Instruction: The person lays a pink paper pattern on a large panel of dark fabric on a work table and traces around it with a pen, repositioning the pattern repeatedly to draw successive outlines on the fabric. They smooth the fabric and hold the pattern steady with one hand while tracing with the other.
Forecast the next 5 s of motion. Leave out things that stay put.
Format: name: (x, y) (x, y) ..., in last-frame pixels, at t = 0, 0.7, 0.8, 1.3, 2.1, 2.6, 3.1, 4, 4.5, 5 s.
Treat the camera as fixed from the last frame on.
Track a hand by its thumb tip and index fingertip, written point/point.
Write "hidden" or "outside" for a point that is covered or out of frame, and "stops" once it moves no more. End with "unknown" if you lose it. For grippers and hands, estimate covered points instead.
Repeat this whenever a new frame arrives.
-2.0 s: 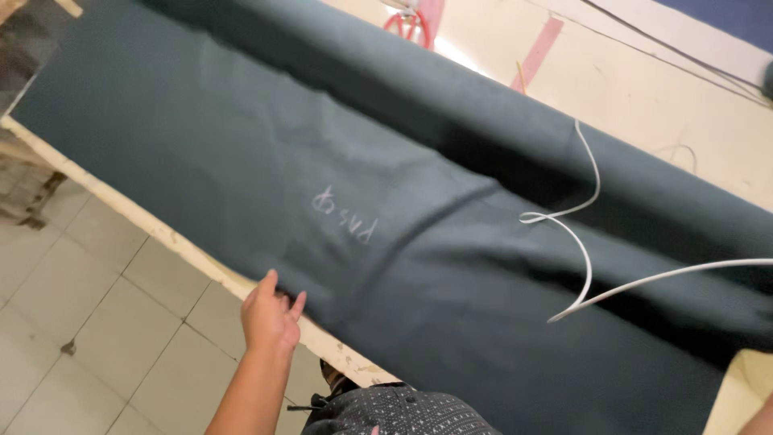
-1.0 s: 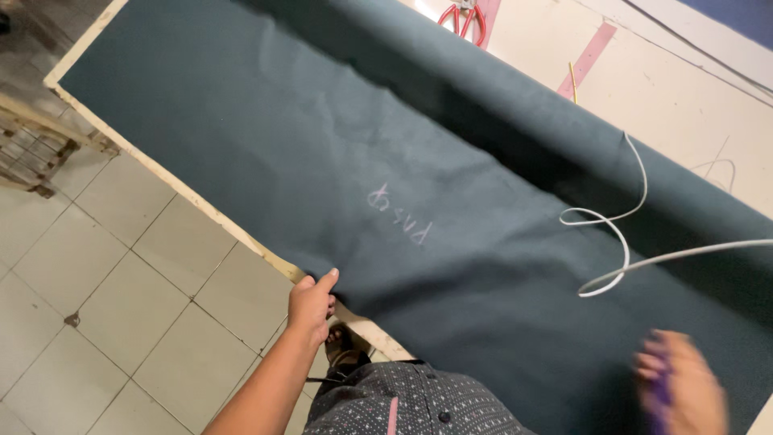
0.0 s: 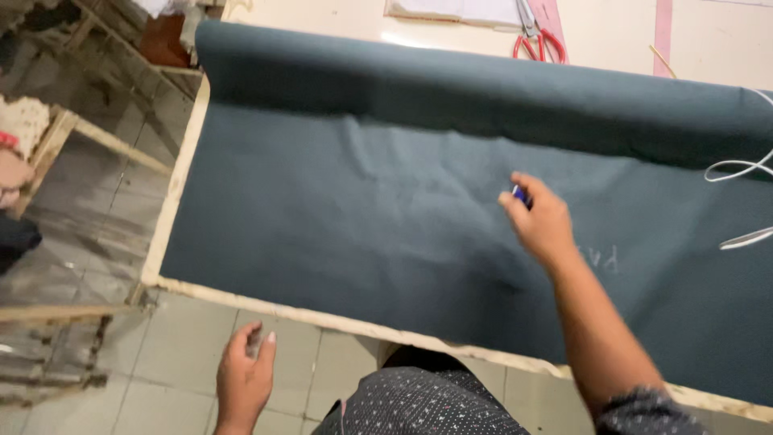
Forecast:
pink tapered paper pattern: (548, 22) (547, 15) (555, 15) (445, 98) (273, 226) (229, 224) (229, 225) (225, 228) (229, 228) (204, 229)
blue pen: (521, 195) (558, 9) (563, 6) (489, 27) (266, 241) (224, 246) (224, 255) (221, 262) (224, 259) (215, 220)
left hand: (272, 335)/(259, 323) (265, 276)/(243, 240) (265, 274)/(243, 238) (261, 271)/(243, 239) (182, 236)/(187, 224) (172, 250)/(172, 219) (180, 258)/(191, 220) stops
right hand: (504, 193)/(517, 173) (528, 10)/(564, 6) (531, 13)/(561, 13) (473, 14)/(468, 11) (252, 246)/(279, 208) (213, 254)/(225, 228) (216, 266)/(220, 237) (214, 268)/(219, 242) (209, 258)/(225, 244) (198, 216)/(206, 210)

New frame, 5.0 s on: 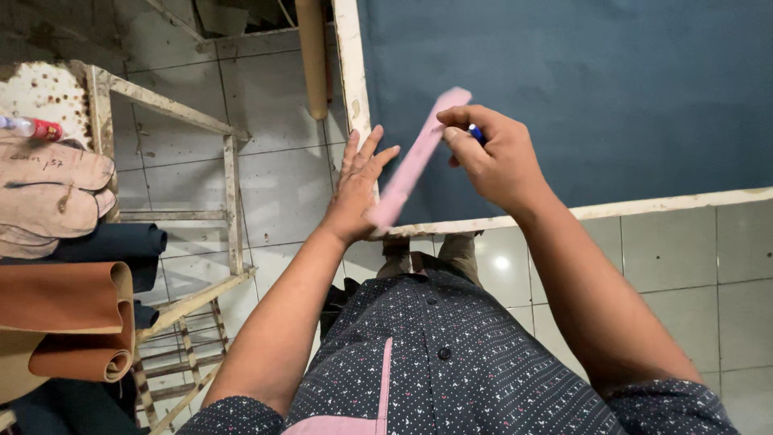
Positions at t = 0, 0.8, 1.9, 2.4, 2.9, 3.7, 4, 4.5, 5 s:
pink tapered paper pattern: (419, 157) (418, 147) (416, 147) (417, 148) (417, 147) (417, 142) (414, 134) (415, 143) (419, 140)
blue pen: (475, 134) (449, 182) (450, 185) (450, 187) (449, 189) (462, 122) (418, 136) (407, 99) (412, 58)
left hand: (403, 198)/(400, 148) (407, 202)/(404, 154) (406, 200)/(405, 151) (406, 203)/(405, 153) (406, 204)/(405, 155) (424, 208)/(413, 164) (420, 205)/(413, 161) (417, 201)/(419, 183) (409, 194)/(416, 179)
right hand: (449, 136)/(446, 126) (436, 191)/(432, 159) (435, 199)/(429, 160) (435, 201)/(429, 161) (433, 202)/(429, 162) (438, 128)/(444, 117) (400, 150)/(412, 146) (387, 115)/(400, 109) (389, 61)/(399, 56)

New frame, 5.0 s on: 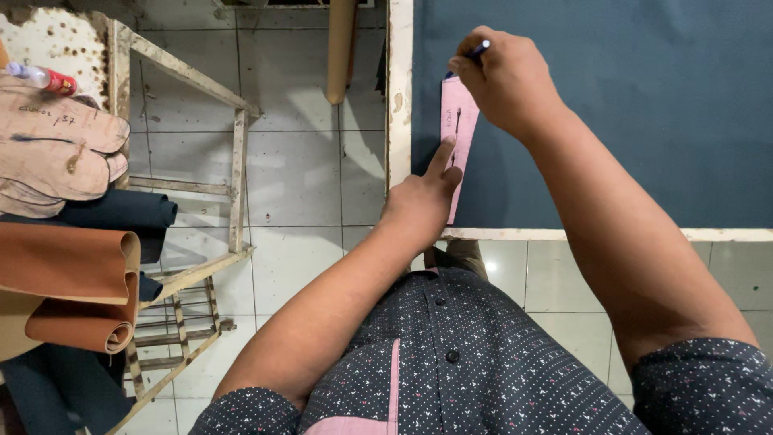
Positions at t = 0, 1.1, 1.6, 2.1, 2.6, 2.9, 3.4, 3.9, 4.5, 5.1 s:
blue pen: (472, 56) (493, 200) (486, 244) (469, 226) (499, 136) (490, 126) (491, 145) (479, 187) (476, 215) (494, 207)
left hand: (440, 193)/(448, 179) (441, 210)/(455, 155) (441, 210)/(454, 152) (427, 165)/(450, 154) (442, 183)/(446, 148) (441, 183)/(446, 150) (443, 183)/(445, 149) (442, 183)/(445, 150) (442, 184)/(445, 150) (454, 183)/(435, 153)
right hand: (449, 55)/(458, 51) (484, 200)/(491, 192) (477, 252)/(480, 243) (458, 228)/(462, 218) (488, 139)/(494, 131) (483, 126)/(488, 117) (480, 145)/(483, 142) (469, 185)/(474, 178) (468, 217)/(474, 212) (488, 189)/(473, 176)

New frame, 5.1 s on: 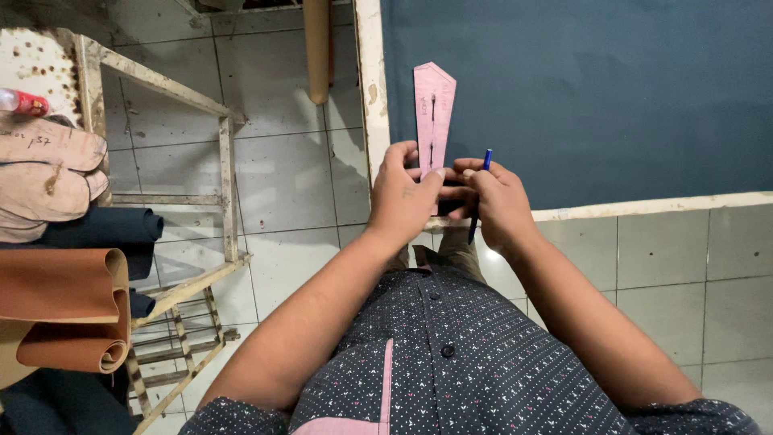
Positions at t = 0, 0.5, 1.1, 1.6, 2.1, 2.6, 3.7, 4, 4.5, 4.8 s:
pink tapered paper pattern: (432, 133) (480, 171) (467, 137) (467, 139) (466, 138) (466, 138) (466, 139) (466, 136) (466, 116) (468, 132)
blue pen: (481, 193) (534, 195) (496, 160) (494, 169) (494, 173) (493, 173) (493, 173) (510, 140) (463, 144) (485, 60)
left hand: (437, 172)/(415, 143) (459, 169)/(475, 149) (445, 179)/(454, 134) (444, 180)/(454, 136) (445, 181)/(453, 137) (444, 179)/(453, 137) (445, 179)/(454, 141) (459, 196)/(461, 167) (467, 196)/(459, 177) (452, 195)/(458, 177)
right hand: (472, 175)/(457, 163) (510, 179)/(501, 181) (480, 165)/(488, 155) (483, 179)/(483, 155) (485, 185)/(481, 153) (485, 185)/(480, 153) (486, 187)/(481, 155) (498, 149)/(496, 135) (452, 145)/(462, 144) (466, 62)/(476, 61)

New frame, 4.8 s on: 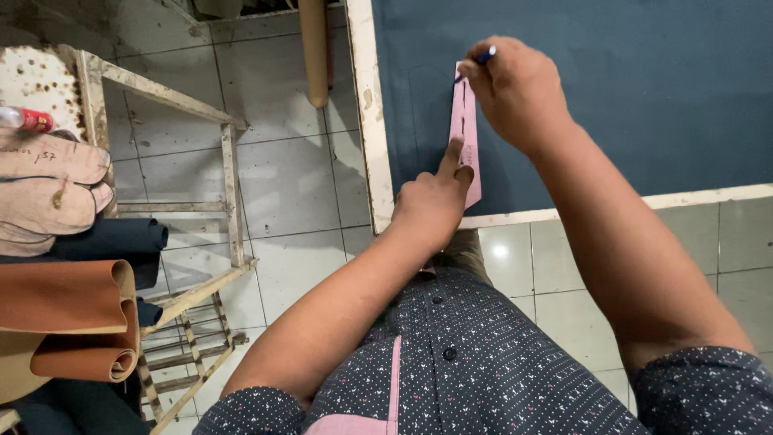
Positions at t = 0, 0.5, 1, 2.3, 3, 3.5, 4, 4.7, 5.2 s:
pink tapered paper pattern: (465, 133) (466, 137) (466, 138) (465, 140) (465, 140) (464, 140) (464, 142) (463, 142) (481, 140)
blue pen: (478, 62) (490, 44) (513, 122) (493, 213) (502, 139) (498, 137) (498, 98) (523, 68) (525, 40)
left hand: (452, 196)/(457, 178) (450, 193)/(457, 173) (446, 201)/(458, 152) (443, 179)/(452, 157) (443, 177)/(451, 157) (443, 179)/(450, 156) (451, 182)/(451, 158) (449, 184)/(447, 143) (453, 181)/(440, 124)
right hand: (459, 64)/(469, 62) (476, 36)/(483, 35) (497, 119)/(507, 113) (481, 216)/(487, 207) (489, 141)/(496, 135) (487, 135)/(493, 127) (492, 100)/(497, 92) (494, 73)/(497, 68) (498, 54)/(509, 42)

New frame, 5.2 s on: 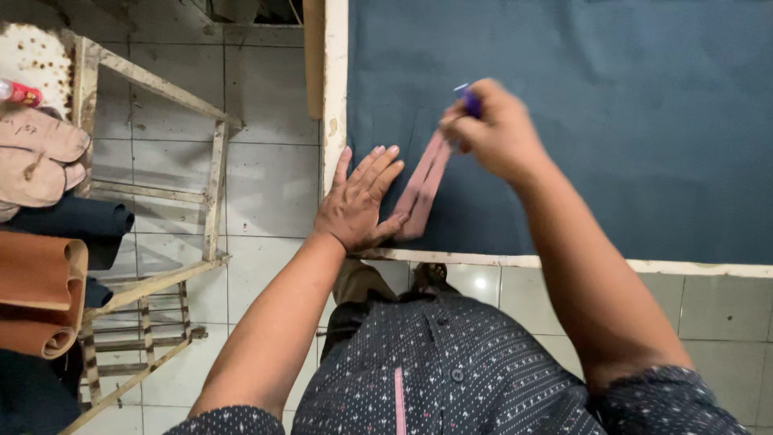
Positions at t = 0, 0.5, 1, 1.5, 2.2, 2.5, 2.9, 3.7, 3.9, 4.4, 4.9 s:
pink tapered paper pattern: (424, 184) (452, 170) (451, 171) (448, 172) stops
blue pen: (470, 101) (454, 247) (469, 203) (472, 202) (480, 131) stops
left hand: (404, 214)/(398, 161) (399, 214)/(397, 168) (437, 213)/(441, 160) (431, 219)/(439, 171) (426, 249)/(425, 204) (428, 251)/(424, 204) (427, 251)/(420, 202) (427, 252)/(429, 213) stops
right hand: (445, 110)/(456, 101) (447, 248)/(451, 238) (459, 218)/(465, 180) (455, 214)/(461, 179) (451, 143)/(461, 106) (451, 144)/(461, 110) stops

